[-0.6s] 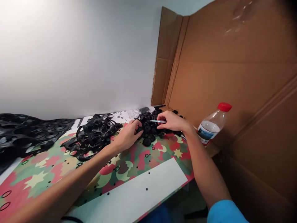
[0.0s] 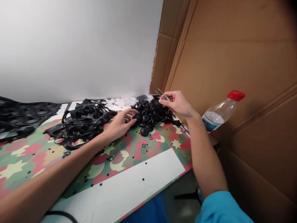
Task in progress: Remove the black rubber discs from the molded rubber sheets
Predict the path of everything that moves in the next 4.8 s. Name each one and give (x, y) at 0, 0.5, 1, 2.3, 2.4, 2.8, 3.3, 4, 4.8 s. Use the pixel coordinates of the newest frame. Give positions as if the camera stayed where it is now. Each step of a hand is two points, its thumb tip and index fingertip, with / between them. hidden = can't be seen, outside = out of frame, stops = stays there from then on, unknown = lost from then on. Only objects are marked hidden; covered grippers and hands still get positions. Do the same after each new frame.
metal tweezers: (163, 95) (159, 105) (151, 109) (161, 112) (160, 111) (157, 102) (154, 105) (157, 105) (158, 103)
left hand: (137, 119)/(138, 114) (137, 119)/(138, 116) (137, 119)/(137, 117) (138, 118)/(137, 117) (137, 118)/(137, 117) (137, 118)/(137, 116) (136, 119)/(137, 116) (136, 119)/(136, 115) (127, 114)/(126, 106)
right hand: (157, 101)/(161, 103) (152, 112)/(158, 116) (150, 115)/(157, 119) (156, 117)/(158, 114) (154, 117)/(156, 112) (156, 105)/(159, 112) (154, 109)/(161, 115) (157, 108)/(157, 108) (157, 103)/(156, 104)

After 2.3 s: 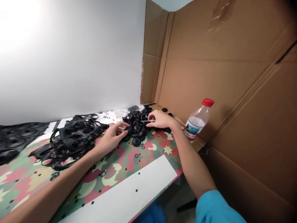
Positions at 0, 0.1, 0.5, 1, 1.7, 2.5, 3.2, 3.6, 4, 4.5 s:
metal tweezers: (152, 121) (151, 121) (147, 112) (144, 116) (148, 115) (149, 113) (146, 117) (144, 117) (142, 117) (134, 125)
left hand: (130, 130)/(129, 128) (129, 130)/(129, 128) (129, 130)/(129, 128) (128, 130)/(129, 128) (128, 130)/(129, 126) (119, 126)/(118, 119) (121, 130)/(125, 125) (123, 130)/(128, 125) (126, 129)/(131, 127) (126, 131)/(129, 126)
right hand: (147, 126)/(149, 123) (145, 126)/(148, 121) (147, 115)/(150, 121) (145, 119)/(152, 124) (148, 117)/(148, 118) (147, 113)/(146, 114) (145, 118)/(143, 117) (146, 118)/(142, 117) (143, 119)/(139, 118) (134, 126)/(131, 124)

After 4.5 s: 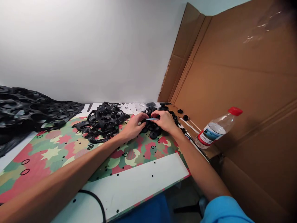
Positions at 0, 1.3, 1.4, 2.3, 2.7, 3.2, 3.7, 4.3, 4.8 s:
metal tweezers: (152, 119) (156, 110) (157, 107) (170, 105) (173, 109) (172, 112) (173, 107) (171, 111) (176, 102)
left hand: (145, 123)/(149, 119) (148, 122)/(149, 119) (146, 121)/(147, 119) (144, 120)/(147, 117) (142, 120)/(146, 120) (141, 116)/(146, 120) (141, 117)/(146, 120) stops
right hand: (152, 120)/(150, 118) (151, 110)/(151, 114) (155, 108)/(154, 112) (172, 103)/(171, 111) (167, 109)/(170, 112) (165, 112)/(170, 114) (169, 104)/(170, 112) (167, 111)/(173, 116) (171, 103)/(172, 109)

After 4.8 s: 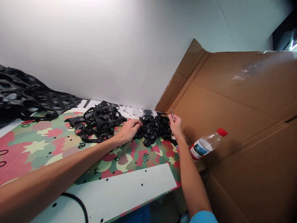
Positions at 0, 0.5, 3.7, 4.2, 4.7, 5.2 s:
metal tweezers: (173, 115) (165, 122) hidden hidden hidden (150, 43)
perforated black molded rubber sheet: (33, 97) (33, 97) outside outside (1, 17) (65, 35)
left hand: (139, 125)/(142, 127) (140, 127)/(143, 127) (70, 108)/(66, 106) (37, 12)/(31, 18) outside outside
right hand: (168, 114)/(168, 120) (161, 123)/(169, 127) unknown

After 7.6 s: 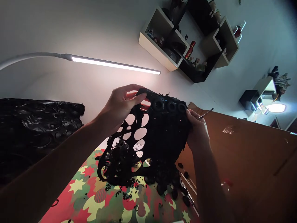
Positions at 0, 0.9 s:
left hand: (149, 94)/(150, 93) (146, 101)/(143, 100)

